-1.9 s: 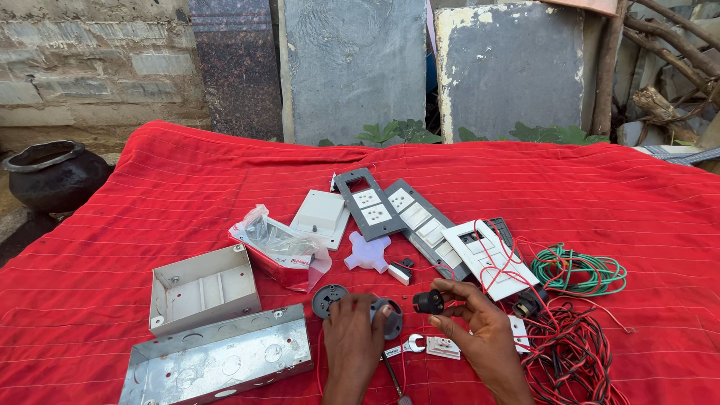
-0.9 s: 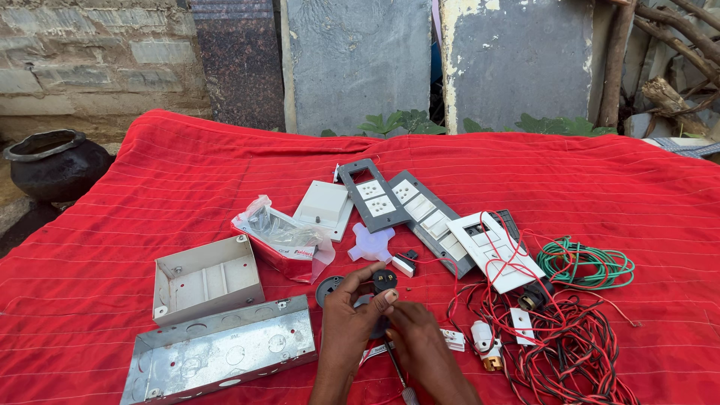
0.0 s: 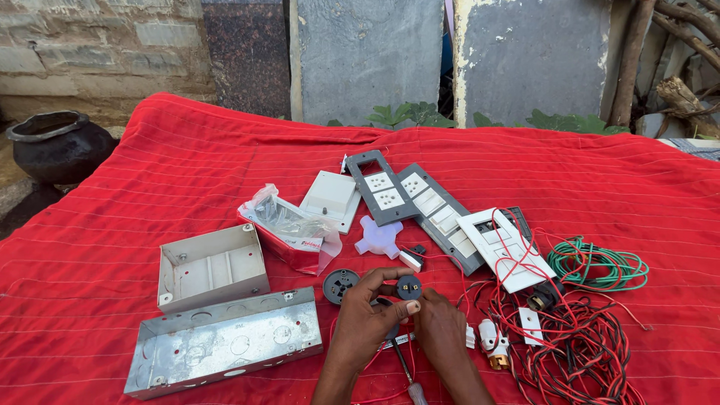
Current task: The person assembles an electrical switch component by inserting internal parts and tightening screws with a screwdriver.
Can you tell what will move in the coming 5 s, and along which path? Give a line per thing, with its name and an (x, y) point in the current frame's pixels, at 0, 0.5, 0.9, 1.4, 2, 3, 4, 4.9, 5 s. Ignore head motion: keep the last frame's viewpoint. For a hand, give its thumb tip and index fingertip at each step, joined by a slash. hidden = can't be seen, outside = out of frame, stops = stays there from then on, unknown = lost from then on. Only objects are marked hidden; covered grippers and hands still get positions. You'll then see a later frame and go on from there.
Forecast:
black round insert with brass terminals: (409, 288) (407, 289) (426, 297) (441, 306) (438, 306) (437, 303) (439, 304) (440, 303) (432, 299)
tiny brass screw: hidden hidden (456, 284) (449, 304) (444, 303) (449, 302) (447, 303) (450, 299) (433, 353)
left hand: (418, 306)/(411, 270) (417, 304)/(409, 274) (434, 317)/(426, 282) (447, 325)/(447, 288) (443, 322)/(443, 289) (441, 320)/(440, 287) (444, 323)/(443, 288) (445, 321)/(444, 287) (438, 317)/(436, 282)
right hand: (416, 306)/(419, 308) (412, 304)/(414, 294) (469, 289)/(463, 279) (463, 306)/(453, 298) (454, 307)/(449, 296) (460, 308)/(447, 287) (456, 306)/(451, 292) (460, 308)/(455, 295) (463, 314)/(461, 306)

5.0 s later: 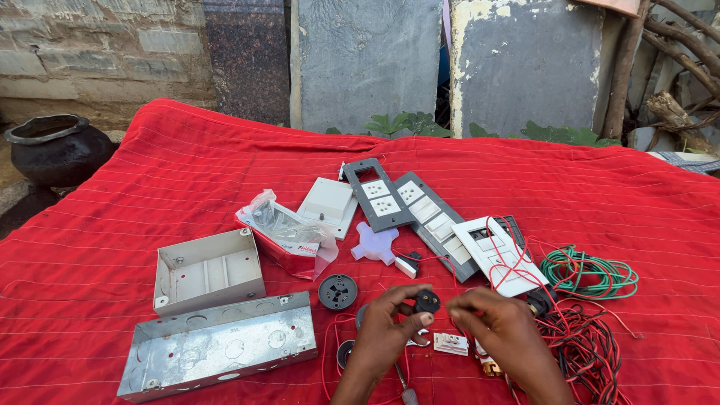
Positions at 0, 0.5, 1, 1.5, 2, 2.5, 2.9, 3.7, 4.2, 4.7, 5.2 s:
black round insert with brass terminals: (426, 301) (418, 298) (417, 299) (433, 310) (433, 310) (433, 309) (434, 308) (411, 295) (410, 292) (416, 298) (429, 305)
small white socket module: (451, 344) (451, 344) (451, 344) (451, 344) (451, 344) (451, 344) (451, 344) (443, 335) (447, 327) (449, 335) (452, 344)
tiny brass screw: (426, 356) (431, 340) (436, 325) (441, 308) (438, 309) (438, 308) hidden hidden hidden hidden hidden
left hand: (432, 319)/(431, 285) (425, 316)/(422, 282) (424, 317)/(421, 282) (438, 328)/(438, 296) (438, 328)/(439, 297) (438, 327)/(438, 297) (440, 327)/(438, 294) (419, 314)/(416, 279) (417, 310)/(412, 277) (421, 316)/(419, 283) (434, 323)/(433, 291)
right hand: (457, 317)/(455, 310) (427, 353)/(430, 351) (452, 317)/(450, 308) (452, 313)/(447, 300) (449, 317)/(441, 302) (448, 313)/(443, 294) (455, 309)/(443, 294) (442, 343)/(438, 328) (441, 334)/(436, 320) (437, 332)/(437, 326) (468, 292)/(453, 280)

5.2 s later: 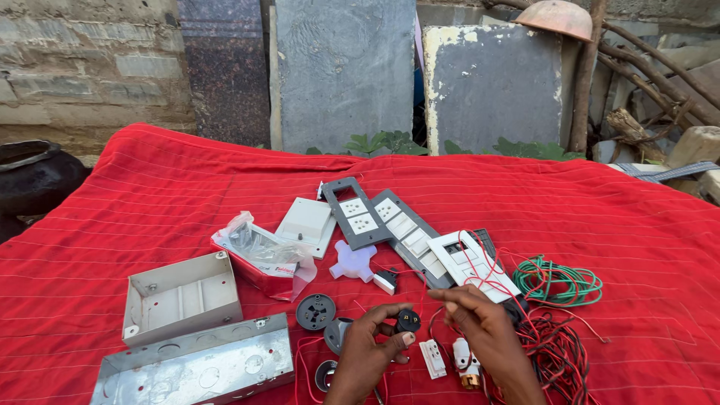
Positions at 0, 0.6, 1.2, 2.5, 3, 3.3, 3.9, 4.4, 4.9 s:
right hand: (445, 306)/(430, 294) (432, 320)/(428, 311) (430, 322)/(426, 315) (422, 324)/(428, 317) (428, 325)/(425, 317) (428, 330)/(420, 314) (429, 327)/(423, 317) (429, 327)/(421, 309) (424, 319)/(425, 315)

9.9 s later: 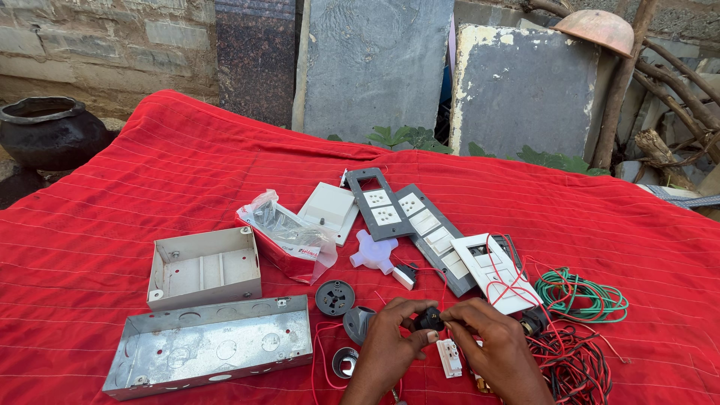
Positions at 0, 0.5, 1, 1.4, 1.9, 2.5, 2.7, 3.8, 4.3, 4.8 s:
black round insert with brass terminals: (429, 320) (430, 318) (434, 319) (435, 318) (423, 301) (416, 295) (413, 299) (414, 301) stops
left hand: (438, 337)/(437, 303) (439, 336)/(436, 304) (440, 338)/(440, 306) (441, 337)/(442, 305) (424, 308)/(420, 287) (405, 294)/(409, 285) (407, 296)/(401, 292) (405, 297)/(402, 296) (407, 302)/(400, 299) (407, 307)/(401, 305)
right hand: (450, 325)/(447, 313) (450, 321)/(450, 313) (448, 318)/(452, 315) (447, 318)/(454, 312) (423, 319)/(424, 283) (406, 308)/(418, 279) (404, 307)/(417, 283) (409, 313)/(418, 288) stops

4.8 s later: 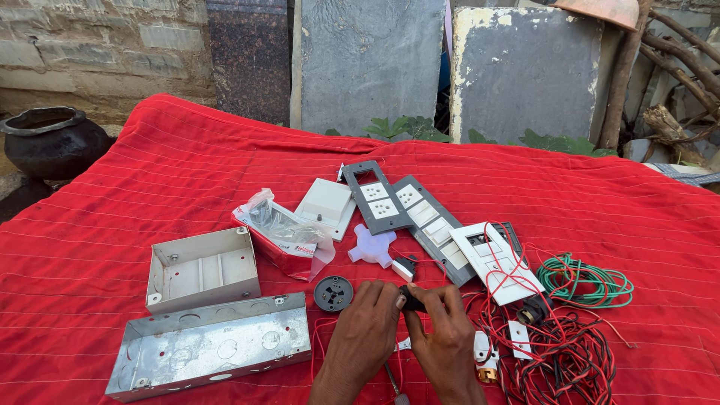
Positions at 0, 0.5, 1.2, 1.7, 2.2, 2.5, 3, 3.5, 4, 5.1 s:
black round insert with brass terminals: (412, 298) (411, 299) (416, 294) (414, 295) (412, 291) (411, 292) (381, 281) (354, 274) stops
screwdriver with grey handle: (396, 388) (396, 388) (396, 388) (396, 388) (396, 388) (396, 388) (396, 388) (410, 345) (436, 318) (447, 324)
left hand: (402, 302)/(396, 300) (398, 304)/(393, 300) (404, 293)/(398, 294) (389, 286)/(393, 283) (410, 297)/(409, 272) (404, 291)/(407, 274) (379, 278)/(387, 269) (351, 271)/(352, 255) (349, 268)/(351, 241) (351, 269)/(349, 245)
right hand: (406, 310)/(413, 285) (404, 313)/(408, 285) (409, 304)/(418, 281) (406, 311)/(418, 282) (412, 310)/(419, 277) (408, 310)/(412, 281) (401, 343)/(407, 338) (426, 362)/(414, 341) (441, 332)/(428, 295) (440, 330)/(429, 308)

